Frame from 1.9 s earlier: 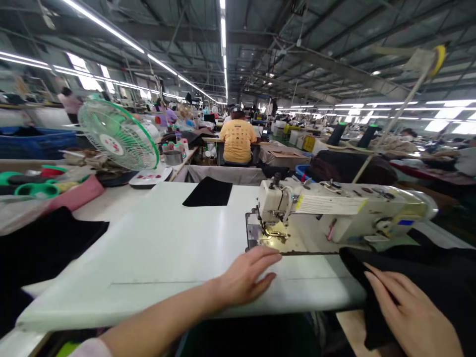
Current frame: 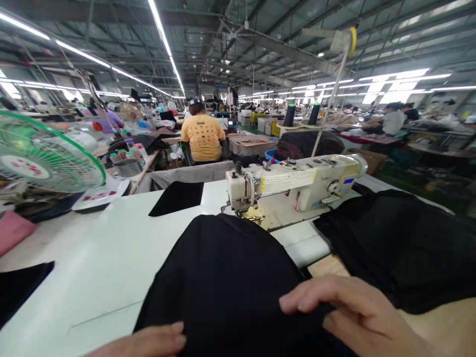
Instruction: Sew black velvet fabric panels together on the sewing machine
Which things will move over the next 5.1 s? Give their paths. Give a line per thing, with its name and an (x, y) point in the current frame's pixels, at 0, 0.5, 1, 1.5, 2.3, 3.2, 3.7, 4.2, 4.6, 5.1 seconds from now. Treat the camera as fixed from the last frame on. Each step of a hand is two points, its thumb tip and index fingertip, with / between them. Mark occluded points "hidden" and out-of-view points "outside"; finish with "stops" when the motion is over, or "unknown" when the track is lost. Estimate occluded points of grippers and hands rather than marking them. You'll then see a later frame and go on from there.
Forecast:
black velvet fabric panel: (227, 283) (216, 267) (217, 261) (224, 261) (233, 249) (237, 242) (205, 250) (220, 275) (222, 264) (223, 269)
right hand: (309, 307)/(296, 311) (247, 236)/(248, 240) (245, 235)/(246, 235) (261, 231)/(263, 229) (273, 225)/(275, 221) (275, 219)/(276, 220) (266, 259)/(268, 251) (264, 280)/(259, 287) (266, 275)/(259, 281) (265, 278)/(257, 282)

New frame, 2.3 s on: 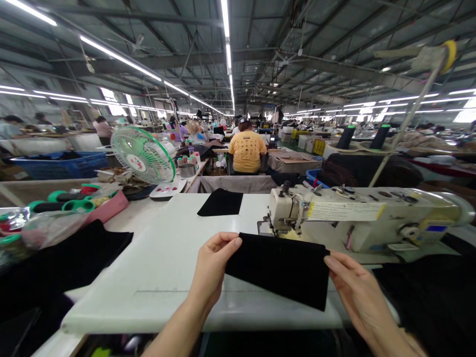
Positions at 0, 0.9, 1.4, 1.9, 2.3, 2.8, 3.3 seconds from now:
black velvet fabric panel: (278, 270) (281, 262) (252, 261) (254, 291) (257, 280) (258, 286) (256, 248)
left hand: (242, 240)/(238, 239) (247, 242)/(230, 242) (235, 219)/(223, 223) (271, 243)/(271, 242) (275, 236)/(274, 233) (279, 253)/(281, 251) (283, 286)/(292, 280)
right hand: (325, 257)/(325, 253) (328, 250)/(328, 252) (317, 295)/(321, 286) (303, 318)/(296, 324) (305, 313)/(296, 316) (304, 316)/(294, 316) (295, 283)/(285, 278)

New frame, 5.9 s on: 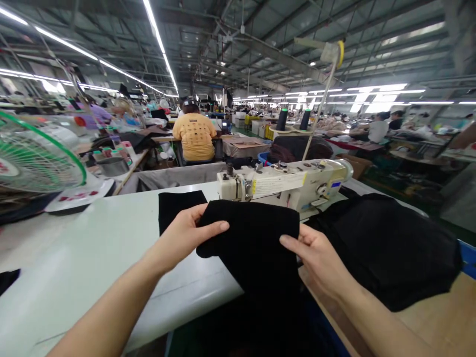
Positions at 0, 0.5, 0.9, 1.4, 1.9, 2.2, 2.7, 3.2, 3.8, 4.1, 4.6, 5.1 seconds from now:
black velvet fabric panel: (257, 253) (216, 213) (229, 297) (233, 252) (243, 262) (240, 283) (234, 274) (231, 267) (229, 261) (230, 261) (232, 258) (234, 246)
right hand: (285, 233)/(274, 224) (301, 211)/(297, 204) (276, 296)/(286, 315) (255, 233)/(259, 236) (276, 233)/(280, 237) (272, 262)/(278, 271) (264, 244)/(267, 246) (261, 235)/(263, 233) (269, 229)/(270, 225) (270, 228)/(271, 225) (272, 226)/(270, 223) (274, 222)/(274, 222)

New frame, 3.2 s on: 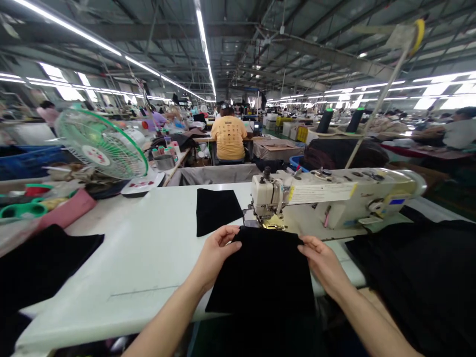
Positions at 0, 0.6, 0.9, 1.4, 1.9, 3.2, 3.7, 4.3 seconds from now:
black velvet fabric panel: (264, 272) (262, 266) (264, 266) (266, 264) (278, 250) (237, 274) (244, 265) (243, 264)
left hand: (242, 244)/(239, 235) (233, 230)/(229, 228) (235, 231)/(229, 232) (235, 230)/(227, 231) (238, 228)/(225, 227) (254, 229)/(253, 227) (255, 223)/(257, 219) (256, 224)/(257, 218)
right hand: (297, 245)/(297, 242) (309, 240)/(308, 235) (311, 240)/(310, 236) (313, 238)/(309, 234) (317, 235)/(315, 233) (280, 295)/(274, 299) (283, 290)/(276, 292) (282, 290)/(275, 292)

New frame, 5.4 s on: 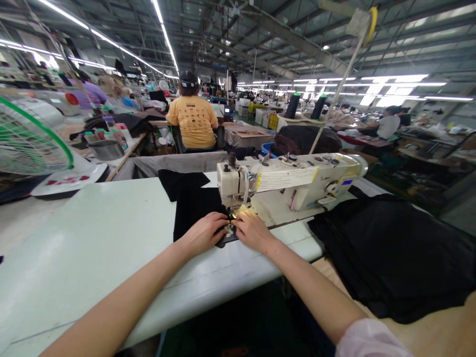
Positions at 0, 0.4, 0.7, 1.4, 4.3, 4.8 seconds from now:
black velvet fabric panel: (199, 210) (196, 207) (180, 200) (176, 191) stops
black velvet fabric panel: hidden hidden hidden (396, 241) (147, 286) (196, 290)
left hand: (227, 229)/(231, 226) (222, 226)/(224, 211) (206, 215)/(209, 204) (216, 228)/(219, 222) unknown
right hand: (236, 228)/(232, 227) (297, 230)/(289, 218) (365, 241)/(367, 240) (367, 244)/(367, 242) (259, 268)/(238, 262) (238, 259)/(255, 275)

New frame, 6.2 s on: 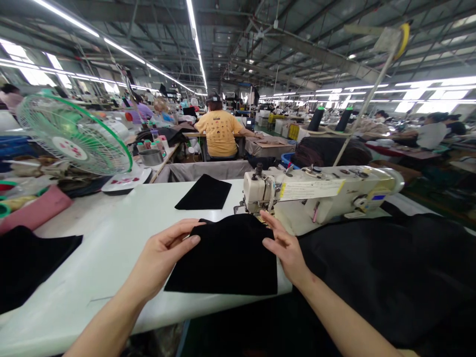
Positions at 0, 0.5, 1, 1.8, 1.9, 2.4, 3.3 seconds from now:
black velvet fabric panel: (227, 258) (229, 262) (250, 264) (248, 254) (245, 252) (241, 260) (233, 281)
left hand: (200, 237)/(201, 226) (198, 234)/(200, 231) (207, 237)/(207, 236) (208, 233)/(198, 234) (208, 233)/(195, 233) (197, 235)/(179, 241) (248, 227)/(247, 225)
right hand: (264, 239)/(271, 252) (271, 237)/(271, 233) (293, 235)/(293, 227) (290, 235)/(290, 231) (290, 235)/(290, 231) (290, 238)/(296, 233) (278, 290)/(273, 297)

